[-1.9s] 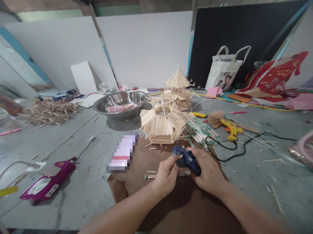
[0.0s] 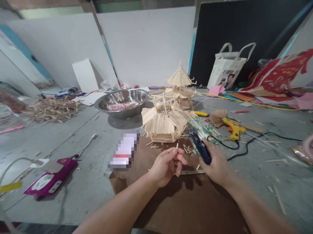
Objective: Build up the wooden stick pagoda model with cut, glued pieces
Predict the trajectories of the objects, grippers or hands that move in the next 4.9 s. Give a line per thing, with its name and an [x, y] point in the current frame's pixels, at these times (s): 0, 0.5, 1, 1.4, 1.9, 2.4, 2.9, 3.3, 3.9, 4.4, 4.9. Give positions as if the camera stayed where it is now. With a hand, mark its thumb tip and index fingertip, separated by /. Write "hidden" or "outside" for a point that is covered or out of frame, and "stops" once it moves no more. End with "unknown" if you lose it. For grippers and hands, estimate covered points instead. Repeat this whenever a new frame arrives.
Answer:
blue cutting pliers: [200, 146] [200, 153] [192, 166] [189, 169] [197, 158] [192, 154] [189, 157] [189, 157] [189, 157] [197, 147] [190, 153]
short wooden stick piece: [177, 148] [190, 165] [186, 161] [183, 158] [179, 155] [181, 154] hidden hidden hidden [180, 150] [180, 150]
left hand: [177, 148]/[182, 154] [191, 168]/[190, 177] [186, 163]/[188, 166] [187, 159]/[183, 159] [186, 157]/[182, 152] [185, 156]/[184, 159] [185, 158]/[185, 164] [185, 160]/[185, 165] [187, 160]/[187, 167] [184, 153]/[182, 157] [183, 153]/[182, 158]
right hand: [202, 157]/[199, 141] [198, 161]/[196, 148] [196, 171]/[187, 158] [194, 174]/[186, 160] [198, 163]/[194, 149] [199, 162]/[193, 146] [199, 165]/[191, 149] [199, 165]/[191, 151] [200, 166]/[193, 152] [203, 156]/[200, 142] [199, 162]/[192, 146]

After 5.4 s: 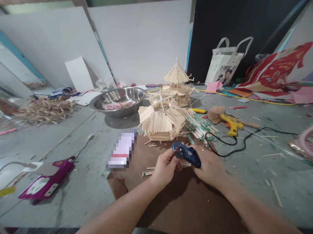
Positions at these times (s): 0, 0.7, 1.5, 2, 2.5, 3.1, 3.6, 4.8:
blue cutting pliers: [186, 154] [186, 155] [186, 155] [186, 156] [186, 154] [192, 147] [190, 149] [189, 150]
short wooden stick piece: [151, 168] [151, 168] [151, 168] [151, 168] [151, 168] [151, 168] [151, 168] [155, 156]
left hand: [183, 154]/[181, 162] [182, 154]/[182, 161] [180, 154]/[180, 165] [182, 155]/[181, 165] [182, 154]/[183, 161] [157, 155]/[157, 156] [139, 160]/[141, 159] [154, 160]/[160, 157]
right hand: [196, 162]/[189, 148] [195, 162]/[189, 148] [196, 163]/[189, 149] [195, 165]/[190, 154] [196, 162]/[192, 154] [199, 155]/[196, 142] [199, 157]/[194, 145] [197, 158]/[193, 145]

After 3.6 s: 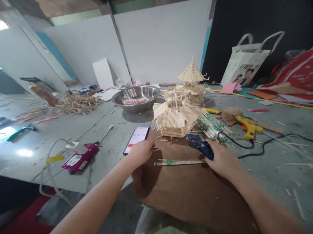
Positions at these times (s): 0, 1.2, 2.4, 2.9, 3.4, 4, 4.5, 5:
short wooden stick piece: [162, 160] [166, 147] [192, 139] [189, 142] hidden hidden hidden hidden
left hand: [151, 150]/[153, 149] [166, 150]/[170, 149] [193, 142]/[193, 148] [195, 147]/[195, 153] stops
right hand: [209, 154]/[205, 141] [207, 155]/[204, 141] [203, 151]/[205, 137] [203, 154]/[202, 142] [204, 155]/[202, 143] [207, 156]/[203, 145] [207, 154]/[204, 144] [206, 154]/[204, 140]

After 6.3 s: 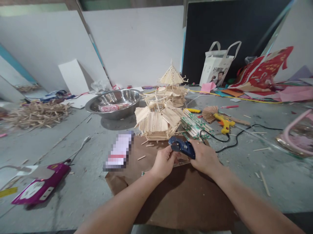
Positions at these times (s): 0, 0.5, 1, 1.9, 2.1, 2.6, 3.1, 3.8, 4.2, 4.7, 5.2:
blue cutting pliers: [182, 147] [184, 147] [184, 148] [184, 147] [183, 149] [184, 149] [183, 148] [194, 138] [191, 141] [184, 148] [183, 150]
right hand: [192, 154]/[188, 143] [191, 153]/[189, 139] [195, 154]/[191, 145] [194, 155]/[188, 142] [194, 155]/[188, 142] [193, 156]/[189, 146] [195, 156]/[190, 147] [198, 146]/[198, 135] [196, 149]/[194, 136] [193, 156]/[188, 143] [192, 157]/[187, 144]

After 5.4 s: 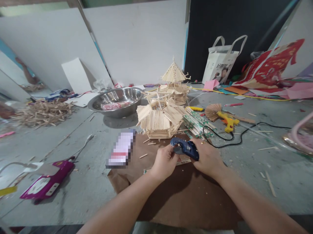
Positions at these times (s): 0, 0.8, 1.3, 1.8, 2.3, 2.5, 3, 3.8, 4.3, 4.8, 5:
blue cutting pliers: [185, 148] [185, 149] [185, 148] [184, 149] [185, 149] [185, 149] [185, 148] [184, 147] [192, 139] stops
short wooden stick piece: hidden hidden hidden hidden hidden hidden hidden hidden [182, 149] [144, 157] [145, 157]
left hand: [174, 155]/[180, 159] [175, 154]/[180, 160] [177, 152]/[180, 155] [175, 153]/[179, 158] [177, 153]/[180, 158] [177, 154]/[181, 157] [181, 153]/[182, 156] [184, 154]/[183, 157] [185, 155]/[182, 162] [142, 161]/[139, 161] [141, 158]/[139, 157]
right hand: [195, 155]/[189, 142] [194, 155]/[192, 149] [195, 155]/[189, 142] [194, 156]/[190, 144] [194, 156]/[191, 149] [194, 156]/[191, 149] [196, 155]/[192, 149] [196, 156]/[191, 146] [198, 147]/[197, 137] stops

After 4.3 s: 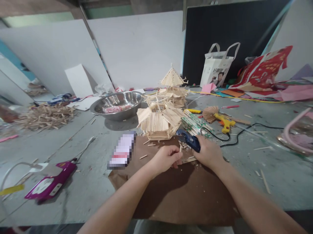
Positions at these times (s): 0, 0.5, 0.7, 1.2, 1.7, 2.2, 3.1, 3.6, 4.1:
blue cutting pliers: [190, 140] [190, 140] [190, 141] [190, 141] [189, 143] [197, 146] [187, 145] [183, 149] [183, 149]
short wooden stick piece: [180, 149] [145, 157] [145, 157] [148, 167] [148, 167] hidden hidden hidden hidden
short wooden stick piece: [152, 145] [152, 145] [152, 145] [160, 147] [169, 150] [180, 152] [174, 144] hidden hidden
left hand: [183, 154]/[180, 161] [142, 161]/[139, 161] [142, 159]/[139, 158] [145, 150]/[146, 150] [151, 149]/[153, 149] [179, 155]/[181, 157] [176, 147]/[178, 151] [173, 153]/[177, 158] [174, 154]/[178, 159]
right hand: [195, 148]/[195, 138] [195, 148]/[194, 138] [195, 149]/[194, 138] [195, 148]/[194, 138] [195, 151]/[193, 138] [195, 151]/[192, 142] [193, 153]/[189, 140] [195, 157]/[187, 143] [191, 156]/[187, 146]

